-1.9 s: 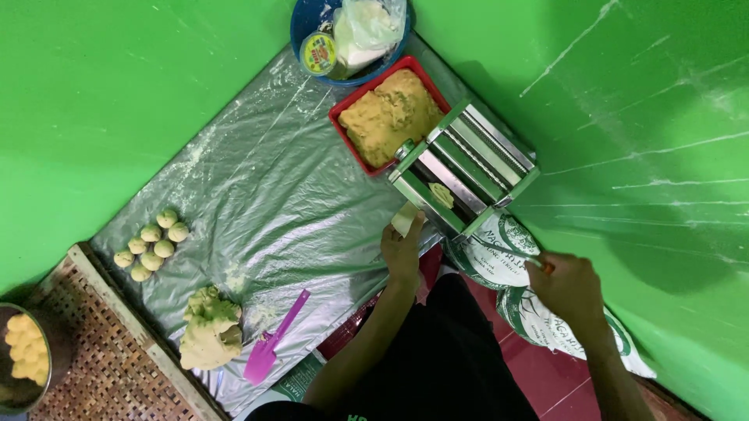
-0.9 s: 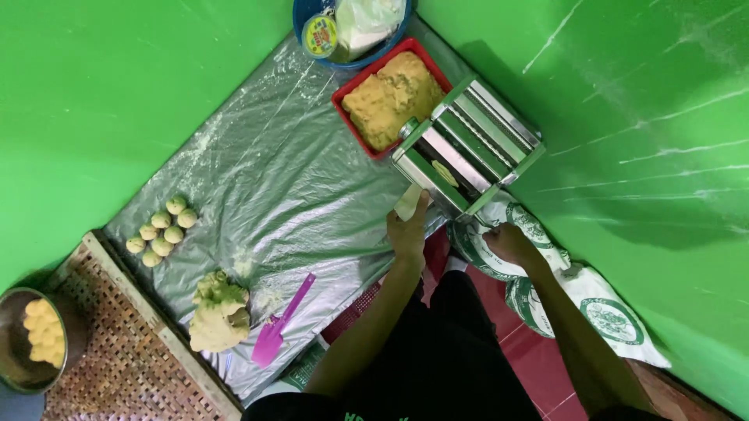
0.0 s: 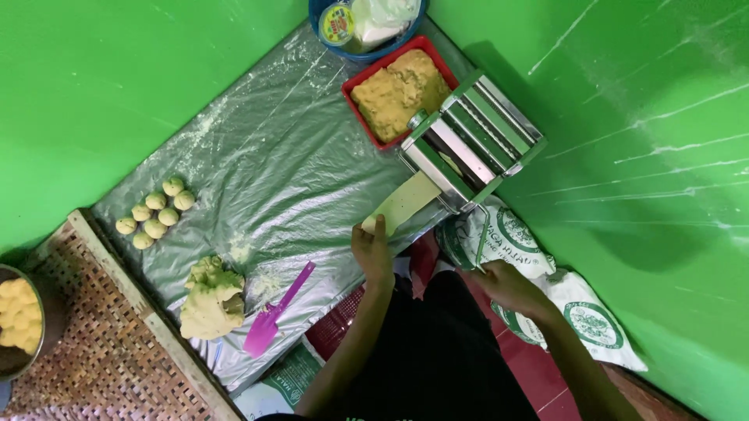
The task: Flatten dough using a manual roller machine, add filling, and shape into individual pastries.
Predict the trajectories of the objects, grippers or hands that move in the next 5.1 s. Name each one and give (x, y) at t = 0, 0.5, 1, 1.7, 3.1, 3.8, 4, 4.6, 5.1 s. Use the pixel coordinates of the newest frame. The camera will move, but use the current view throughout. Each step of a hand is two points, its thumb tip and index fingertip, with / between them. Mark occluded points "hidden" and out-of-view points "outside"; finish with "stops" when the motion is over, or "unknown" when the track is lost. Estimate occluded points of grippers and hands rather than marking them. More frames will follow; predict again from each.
pasta machine crank with orange handle: (482, 270) (557, 217) (497, 224) (491, 232) (466, 246) stops
flat dough strip: (403, 202) (401, 206) (408, 213) (378, 241) (275, 166) stops
left hand: (382, 214)/(377, 223) (377, 224)/(369, 228) (386, 233)/(378, 235) (360, 252)/(356, 251) (220, 205)/(225, 207) (209, 221)/(208, 215) (215, 222)/(215, 212) (288, 240)/(289, 232) (227, 319)/(170, 314)
right hand: (473, 273)/(491, 294) (541, 222)/(562, 244) (490, 227)/(502, 242) (473, 248)/(486, 237) (311, 111)/(313, 119) (329, 123)/(324, 115) (323, 137)/(315, 127) (314, 224)/(308, 219) (233, 294)/(204, 275)

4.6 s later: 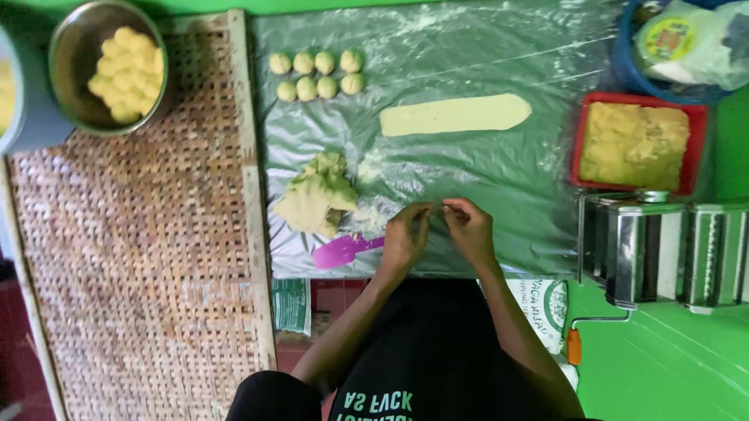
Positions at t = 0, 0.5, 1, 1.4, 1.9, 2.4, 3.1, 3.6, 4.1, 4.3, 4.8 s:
large lump of dough: (316, 196) (316, 196) (295, 195) (296, 206) (294, 213) (288, 223) (293, 208) stops
small dough ball: (352, 83) (352, 83) (352, 83) (352, 83) (352, 83) (352, 83) (352, 83) (340, 154) (361, 218) hidden hidden
left hand: (426, 216)/(432, 209) (313, 236)/(280, 199) (310, 223)/(290, 174) (306, 207)/(301, 194) (321, 223)/(299, 191) (339, 238)/(322, 195) (345, 224)/(337, 203) (308, 182)/(303, 173) (362, 185)/(374, 217) (373, 196)/(378, 238) (348, 235)/(331, 228)
right hand: (445, 213)/(443, 204) (331, 217)/(325, 184) (325, 205)/(322, 186) (326, 210)/(326, 202) (320, 224)/(324, 217) (325, 227)/(330, 203) (331, 118)/(347, 98) (342, 167)/(344, 149) (376, 221)/(379, 197) (379, 215)/(382, 199) (372, 231)/(373, 215)

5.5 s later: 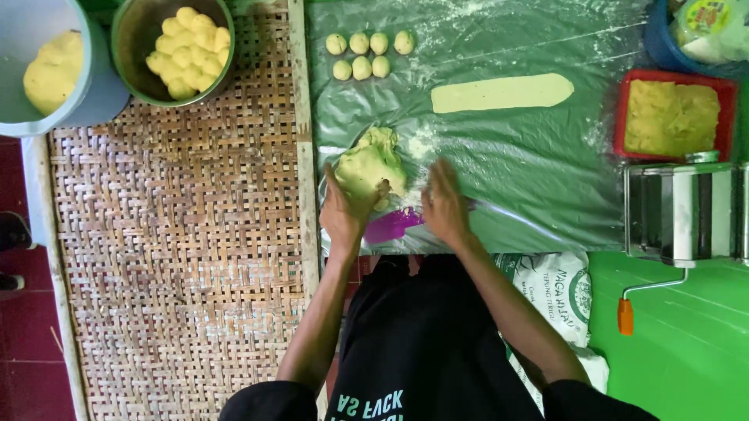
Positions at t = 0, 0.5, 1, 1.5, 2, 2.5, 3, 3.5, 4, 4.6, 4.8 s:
large lump of dough: (370, 167) (371, 172) (368, 170) (373, 172) (375, 171) (367, 179) (352, 172) (349, 158) stops
small dough ball: hidden hidden hidden hidden (338, 195) (330, 201) (363, 195) (397, 189) hidden hidden hidden
left hand: (387, 186)/(334, 167) (374, 191)/(343, 181) (365, 196)/(335, 187) (362, 188)/(349, 202) (361, 180)/(357, 190) (341, 181)/(350, 191) (340, 200)/(340, 204) (379, 146)/(409, 176) (468, 165)/(473, 206) (535, 225)/(519, 202) (513, 223)/(511, 204)
right hand: (423, 188)/(429, 166) (396, 208)/(402, 174) (403, 200)/(399, 196) (385, 193)/(409, 160) (383, 195)/(387, 163) (384, 149)/(376, 158) (364, 158)/(378, 149) (434, 167)/(431, 154) (521, 202)/(518, 196) (568, 226)/(567, 214) (575, 234)/(539, 264)

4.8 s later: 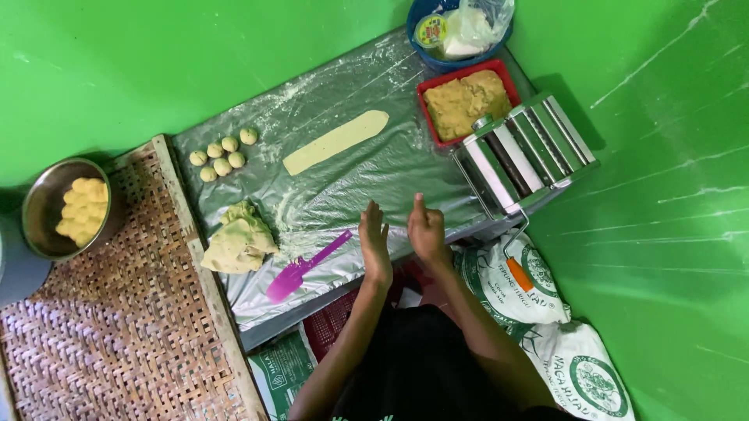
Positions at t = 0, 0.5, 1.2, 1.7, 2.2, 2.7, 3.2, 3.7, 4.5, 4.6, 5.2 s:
small dough ball: hidden hidden hidden (393, 184) (382, 177) (371, 177) (380, 169) (413, 176) (471, 204) (476, 205) (488, 194)
left hand: (362, 214)/(370, 202) (404, 199)/(398, 186) (363, 177)/(380, 205) (394, 172)/(393, 176) (378, 171)/(378, 172) (374, 169)/(373, 170) (383, 161)/(381, 170) (413, 175)/(412, 176) (466, 198)/(467, 197) (467, 198)/(470, 199) (489, 198)/(479, 181)
right hand: (419, 198)/(411, 236) (417, 201)/(412, 207) (397, 190)/(391, 183) (405, 172)/(403, 163) (379, 184)/(385, 195) (379, 169)/(379, 194) (395, 163)/(392, 192) (421, 181)/(418, 199) (473, 196)/(472, 190) (482, 196)/(482, 191) (495, 190)/(486, 192)

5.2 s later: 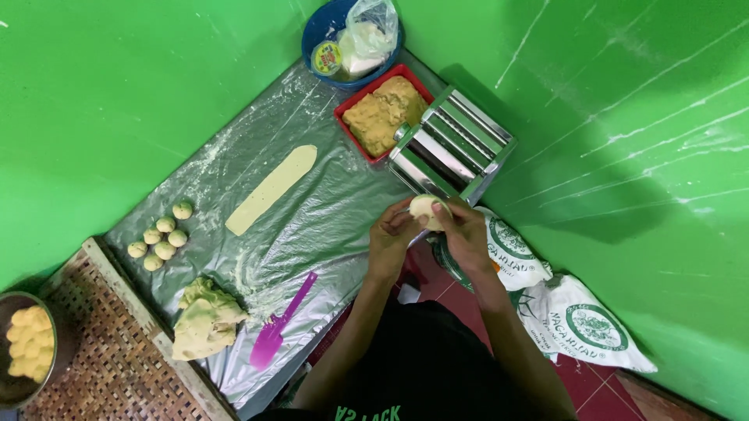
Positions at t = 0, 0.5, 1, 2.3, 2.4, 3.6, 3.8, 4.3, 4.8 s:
small dough ball: (428, 212) (423, 211) (422, 221) (431, 216) (425, 211) hidden hidden (439, 248) hidden
left hand: (429, 216)/(417, 200) (416, 203)/(411, 207) (418, 210)/(415, 210) (418, 216)/(419, 205) (411, 212)/(410, 203) (417, 204)/(430, 209) (403, 221)/(430, 200) (391, 220)/(404, 211) (421, 205)/(433, 211)
right hand: (434, 205)/(427, 209) (425, 207)/(424, 215) (427, 215)/(424, 225) (433, 215)/(432, 211) (435, 213)/(433, 203) (425, 213)/(422, 198) (429, 202)/(420, 196) (462, 192)/(445, 228) (447, 206)/(437, 195)

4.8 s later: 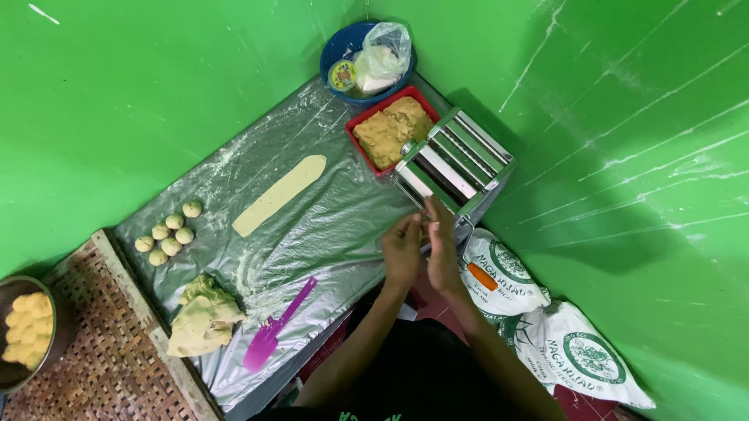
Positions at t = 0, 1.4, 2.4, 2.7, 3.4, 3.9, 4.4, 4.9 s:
left hand: (420, 214)/(431, 220) (353, 215)/(353, 204) (233, 277)/(295, 246) (210, 290)/(266, 264) (258, 259)/(280, 277) (232, 276)/(279, 255) (327, 249)/(356, 252) (417, 228)/(421, 229)
right hand: (444, 214)/(434, 204) (371, 239)/(379, 254) (270, 267)/(259, 262) (275, 259)/(286, 278) (265, 264)/(261, 241) (267, 292)/(251, 275) (358, 230)/(355, 265) (421, 229)/(411, 216)

